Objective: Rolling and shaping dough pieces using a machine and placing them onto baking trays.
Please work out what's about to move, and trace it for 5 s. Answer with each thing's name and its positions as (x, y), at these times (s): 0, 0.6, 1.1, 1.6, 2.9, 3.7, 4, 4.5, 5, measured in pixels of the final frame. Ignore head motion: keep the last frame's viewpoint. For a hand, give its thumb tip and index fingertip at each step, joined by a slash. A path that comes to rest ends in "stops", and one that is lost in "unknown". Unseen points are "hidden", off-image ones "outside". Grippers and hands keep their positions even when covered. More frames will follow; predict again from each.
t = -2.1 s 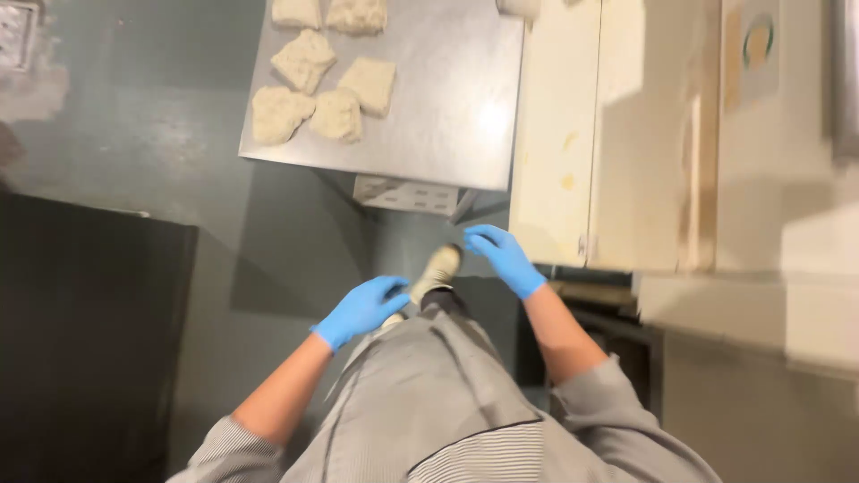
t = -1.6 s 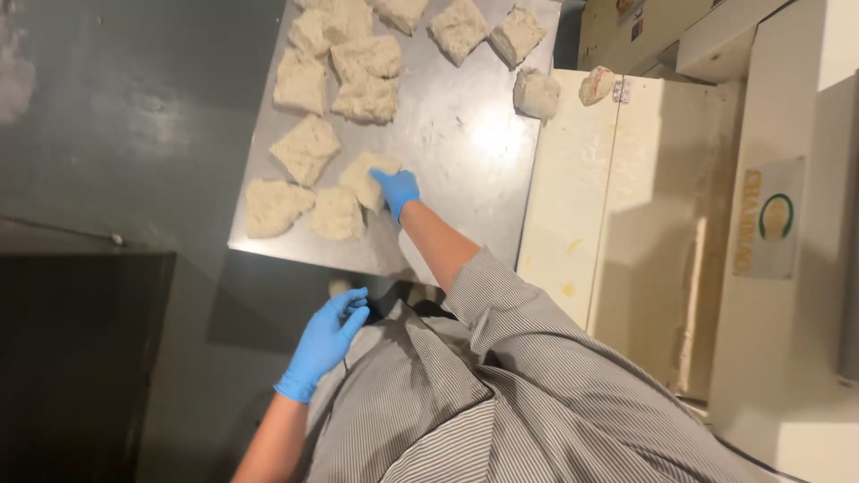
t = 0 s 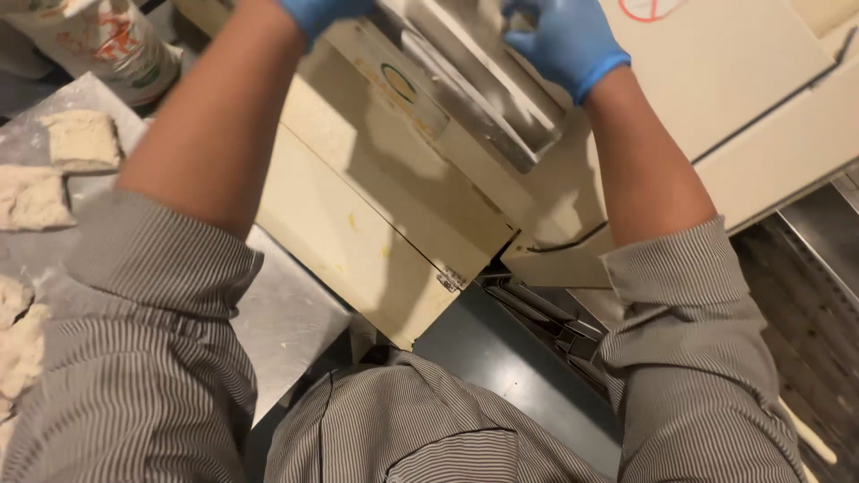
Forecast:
rounded dough piece: hidden (158, 381) (197, 358) (255, 299) (489, 41) hidden hidden hidden hidden
irregular dough piece: (64, 462) (64, 462) (64, 462) (64, 462) hidden (82, 417) (115, 397) (188, 314) (361, 345)
left hand: (368, 12)/(354, 13) (156, 388)/(103, 391) (168, 369)/(158, 361) (167, 315)/(170, 291) (324, 67)/outside (79, 422)/(40, 431) (92, 420)/(88, 407) (142, 309)/(170, 278) (361, 374)/(356, 322)
right hand: (511, 33)/(523, 28) (325, 285)/(313, 273) (199, 329)/(200, 327) (210, 341)/(208, 303) (525, 100)/(521, 76) (174, 346)/(166, 322) (156, 323)/(157, 310) (200, 312)/(192, 281) (344, 378)/(338, 323)

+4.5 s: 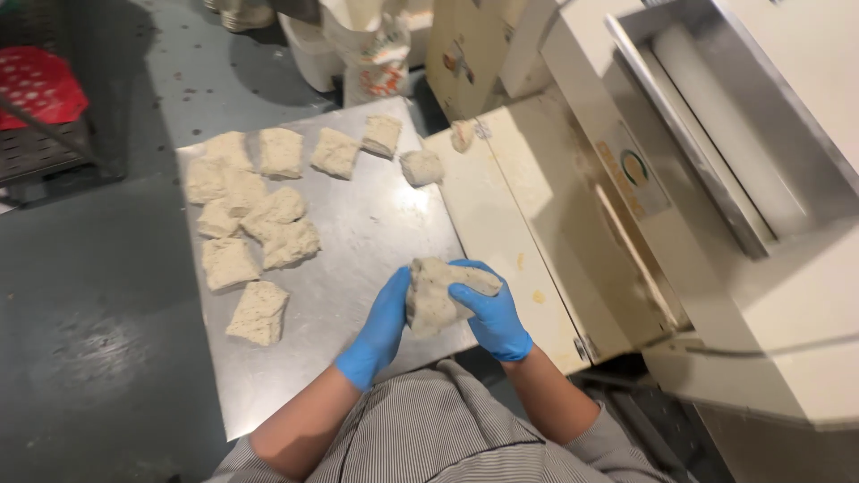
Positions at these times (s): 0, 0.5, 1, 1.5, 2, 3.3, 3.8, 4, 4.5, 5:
irregular dough piece: (440, 293) (591, 340) (618, 360) (701, 305) (661, 152) hidden hidden hidden hidden hidden
round greyish dough piece: (421, 168) (421, 168) (421, 168) (421, 168) (421, 168) (378, 289) (525, 294) (613, 196) (656, 142) hidden
long dough roll: hidden hidden hidden hidden hidden (447, 203) (447, 203) (447, 203) (447, 203) (429, 243)
left hand: (416, 280)/(428, 266) (614, 351)/(607, 311) (599, 332)/(610, 329) (593, 288)/(596, 236) (450, 345)/(447, 326) (354, 293)/(352, 284) (497, 279)/(493, 265) (573, 203)/(574, 170) (448, 282)/(437, 251) (317, 472)/(306, 453)
right hand: (456, 291)/(448, 269) (562, 371)/(558, 324) (639, 374)/(620, 335) (700, 303)/(679, 272) (691, 149)/(698, 138) (423, 274)/(413, 258) (537, 291)/(531, 284) (651, 222)/(641, 192) (568, 295)/(556, 276) (430, 279)/(441, 281)

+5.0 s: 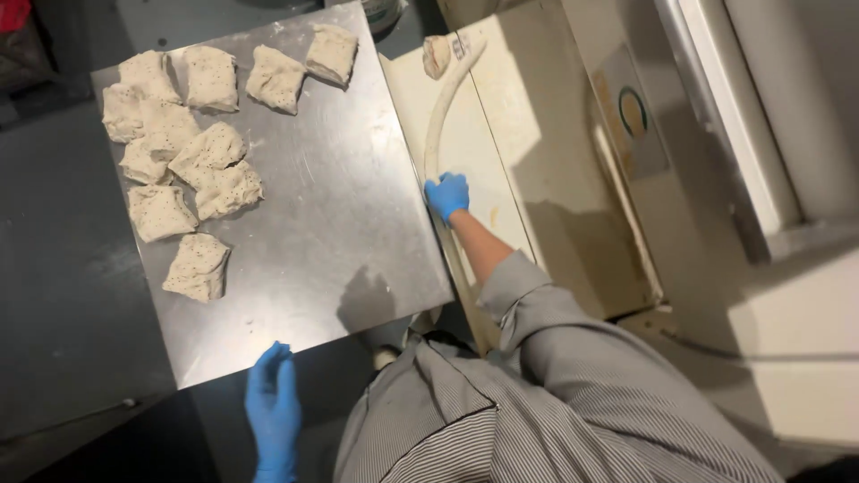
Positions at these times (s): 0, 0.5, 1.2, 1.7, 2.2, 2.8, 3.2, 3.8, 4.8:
long dough roll: (434, 138) (495, 156) outside outside outside stops
long dough roll: hidden hidden hidden hidden hidden (413, 191) (390, 187) (494, 319) outside
left hand: (285, 368)/(275, 349) (388, 277)/(386, 248) outside outside outside (502, 328)/(490, 310) (417, 226)/(401, 222) (476, 370)/(487, 338) outside
right hand: (429, 181)/(441, 184) (481, 157)/(470, 153) outside outside outside outside outside (510, 336)/(483, 340) outside

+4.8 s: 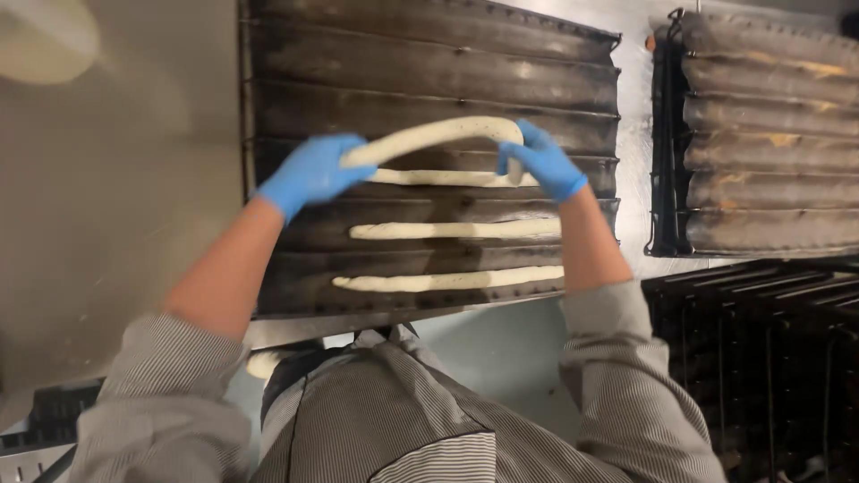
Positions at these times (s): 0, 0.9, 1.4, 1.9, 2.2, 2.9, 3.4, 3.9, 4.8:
long dough roll: (432, 133) (472, 208) stops
long dough roll: hidden hidden outside outside outside (446, 169) (436, 149) (492, 148) (492, 148)
left hand: (371, 176)/(366, 165) (201, 377)/(219, 376) outside outside outside (385, 219)/(375, 204) (367, 185)/(361, 156) outside/(197, 482) outside/(44, 463)
right hand: (503, 147)/(494, 136) (364, 188)/(358, 178) (202, 389)/(188, 376) (128, 468)/(110, 445) outside/(161, 453) (511, 190)/(503, 177) (514, 166)/(521, 144) (369, 274)/(365, 258) outside/(88, 473)

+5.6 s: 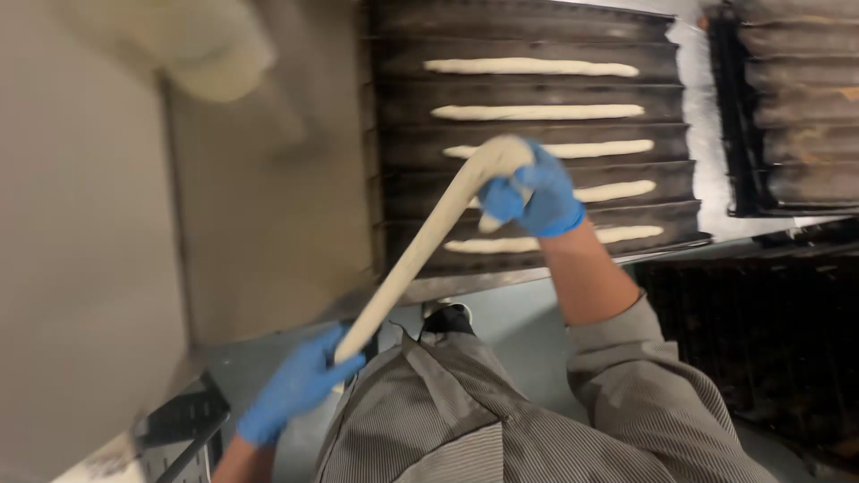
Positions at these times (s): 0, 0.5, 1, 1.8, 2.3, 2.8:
long dough roll: (443, 215) (492, 17) (465, 41) stops
dark grooved baguette tray: (534, 134) (534, 134) (534, 134) (484, 136) (550, 264) (708, 282)
left hand: (360, 358)/(361, 342) (460, 8)/outside (388, 35)/(377, 5) (357, 147)/(362, 134) (406, 195)/(401, 193) unknown
right hand: (517, 181)/(481, 184) outside (565, 95)/(557, 95) (524, 248)/(510, 254) (656, 373)/(631, 369) (823, 447)/(795, 437)

